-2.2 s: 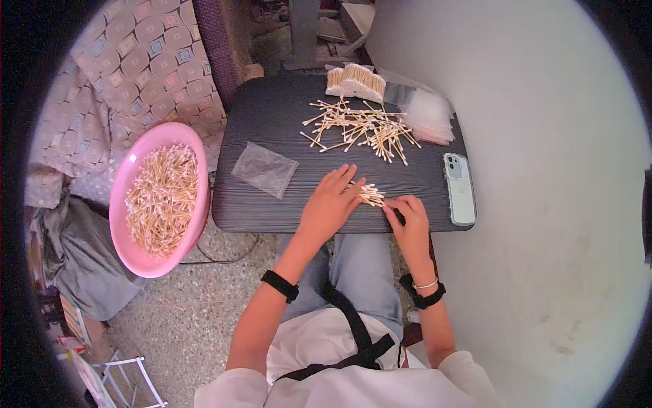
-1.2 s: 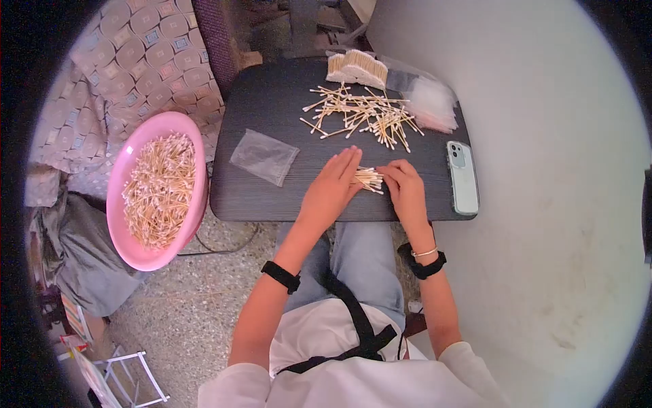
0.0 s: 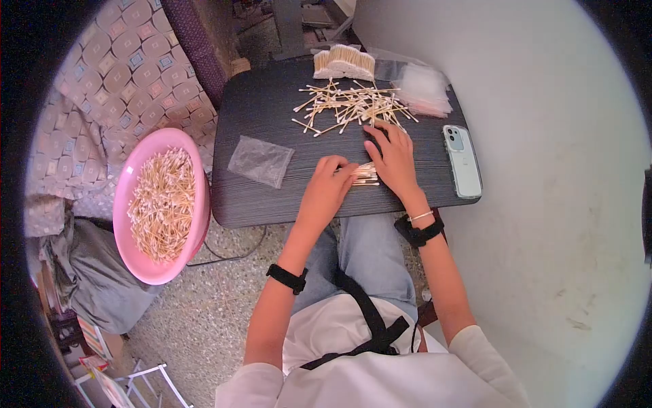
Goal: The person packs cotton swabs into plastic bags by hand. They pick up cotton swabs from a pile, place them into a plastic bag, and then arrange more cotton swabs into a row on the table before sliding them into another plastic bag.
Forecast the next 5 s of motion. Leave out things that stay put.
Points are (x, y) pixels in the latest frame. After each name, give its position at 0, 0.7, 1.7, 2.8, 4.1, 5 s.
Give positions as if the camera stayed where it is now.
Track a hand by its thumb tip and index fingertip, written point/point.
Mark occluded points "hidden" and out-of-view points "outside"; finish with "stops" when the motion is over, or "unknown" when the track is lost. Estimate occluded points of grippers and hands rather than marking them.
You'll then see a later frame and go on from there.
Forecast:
left hand: (354, 179)/(356, 165) (351, 167)/(351, 157) (347, 159)/(349, 148) (346, 154)/(346, 144) (353, 156)/(351, 139) (357, 156)/(347, 138)
right hand: (368, 144)/(369, 130) (362, 164)/(361, 155) (361, 157)/(360, 143) (360, 152)/(360, 147) (357, 144)/(357, 140) (369, 135)/(365, 130)

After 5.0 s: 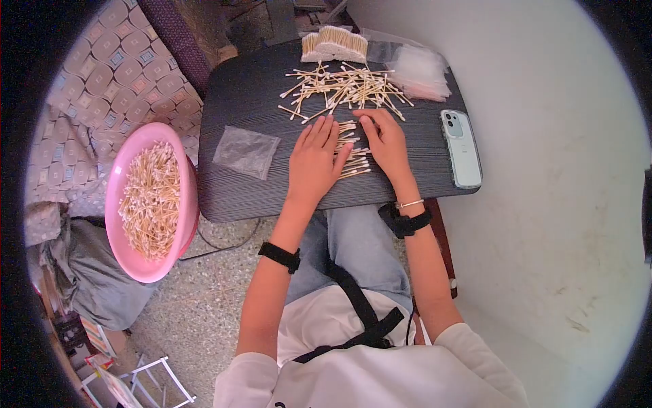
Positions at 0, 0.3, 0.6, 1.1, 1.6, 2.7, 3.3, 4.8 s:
left hand: (347, 143)/(336, 124) (344, 146)/(339, 131) (343, 146)/(339, 131) (343, 145)/(341, 128) (341, 143)/(337, 128) (341, 167)/(329, 141) (341, 163)/(327, 135) (339, 167)/(332, 145)
right hand: (359, 120)/(355, 115) (353, 129)/(349, 123) (354, 130)/(350, 125) (358, 126)/(353, 122) (359, 127)/(354, 122) (346, 132)/(350, 128) (350, 130)/(350, 126) (355, 156)/(357, 151)

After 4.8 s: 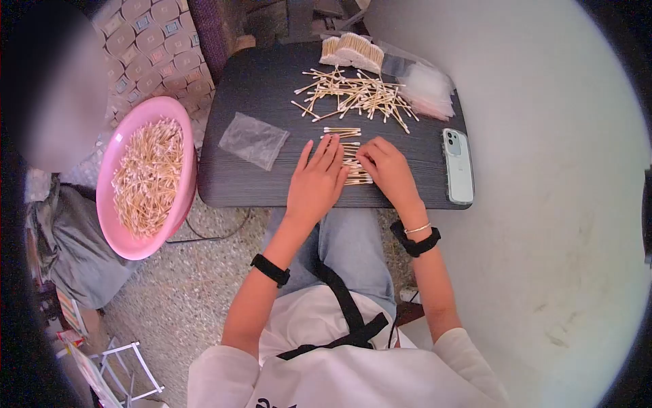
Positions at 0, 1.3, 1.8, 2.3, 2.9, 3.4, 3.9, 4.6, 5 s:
left hand: (344, 168)/(340, 146) (340, 165)/(336, 146) (333, 167)/(335, 151) (333, 166)/(335, 146) (335, 162)/(331, 136) (337, 163)/(331, 138) (336, 162)/(330, 141) (331, 168)/(330, 151) (339, 200)/(335, 169)
right hand: (361, 160)/(363, 155) (363, 165)/(360, 145) (351, 166)/(352, 157) (354, 159)/(357, 154) (364, 151)/(367, 148) (374, 149)/(374, 145) (374, 147)/(366, 143) (377, 183)/(374, 167) (365, 195)/(359, 178)

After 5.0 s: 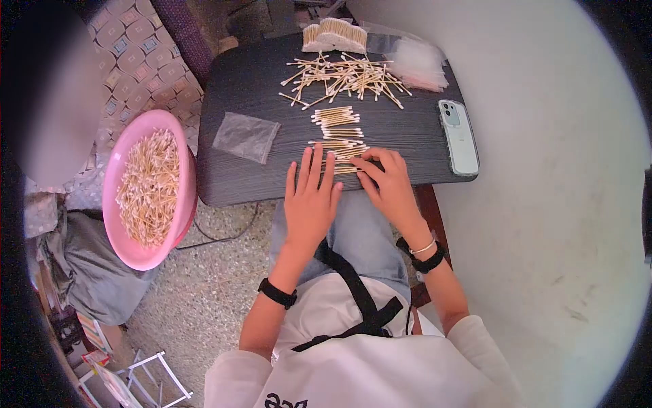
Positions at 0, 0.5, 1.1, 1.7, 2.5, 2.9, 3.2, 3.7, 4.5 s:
left hand: (337, 184)/(329, 153) (341, 188)/(331, 156) (334, 189)/(328, 162) (317, 187)/(326, 166) (338, 179)/(335, 165) (339, 178)/(337, 168) (338, 173)/(337, 164) (335, 168)/(334, 159) (338, 178)/(337, 169)
right hand: (363, 176)/(355, 160) (365, 178)/(356, 159) (365, 179)/(357, 161) (365, 181)/(357, 162) (365, 181)/(357, 163) (361, 178)/(358, 163) (358, 174)/(353, 161) (357, 163)/(354, 153) (365, 166)/(366, 157)

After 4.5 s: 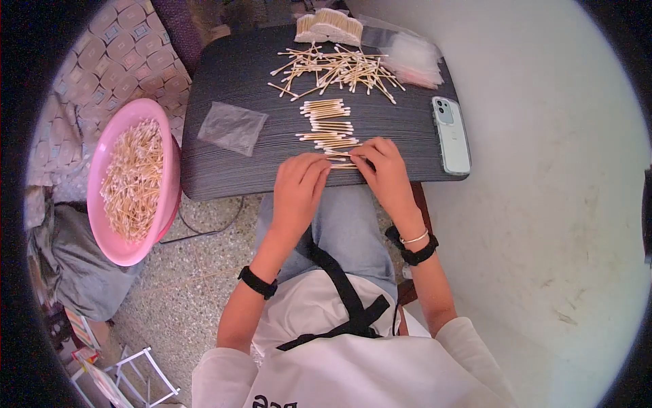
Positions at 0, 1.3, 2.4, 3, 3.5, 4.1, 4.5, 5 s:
left hand: (326, 173)/(325, 163) (316, 183)/(316, 176) (310, 169)/(309, 162) (306, 169)/(308, 160) (315, 177)/(310, 146) (300, 138)/(278, 113) (290, 122)/(281, 104) (295, 115)/(282, 99)
right hand: (354, 161)/(355, 152) (358, 157)/(356, 144) (367, 172)/(365, 166) (367, 172)/(365, 162) (356, 173)/(354, 154) (349, 139)/(356, 111) (338, 138)/(350, 105) (329, 141)/(352, 103)

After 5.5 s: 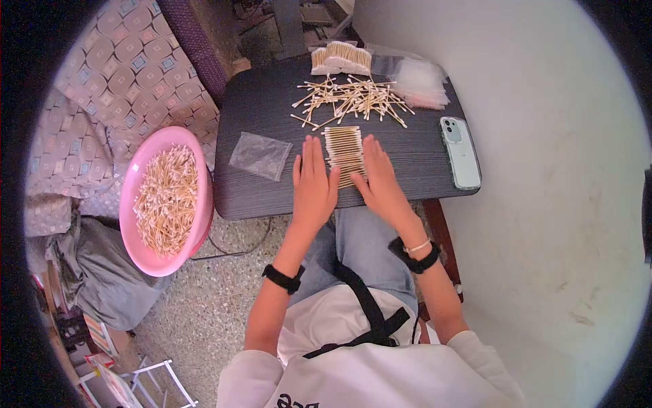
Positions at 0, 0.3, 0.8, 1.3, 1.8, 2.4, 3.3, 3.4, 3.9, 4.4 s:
bunch of cotton swabs: (346, 163) (346, 165) (348, 160) (348, 167) (349, 176) (346, 176) (340, 217) (340, 224) (337, 243) (340, 247)
single cotton swab: hidden hidden hidden hidden (346, 156) (336, 146) stops
left hand: (338, 169)/(318, 141) (341, 188)/(338, 157) (341, 181)/(343, 150) (341, 182)/(345, 154) (337, 190)/(344, 169) (336, 180)/(339, 167) (321, 189)/(353, 187) (315, 186)/(360, 193) (335, 199)/(360, 226) (339, 214)/(354, 212)
right hand: (350, 176)/(364, 141) (347, 194)/(354, 160) (347, 179)/(356, 147) (349, 184)/(354, 153) (359, 186)/(354, 170) (353, 182)/(354, 175) (341, 226)/(340, 231) (338, 231)/(338, 245) (335, 239)/(333, 259) (340, 233)/(334, 257)

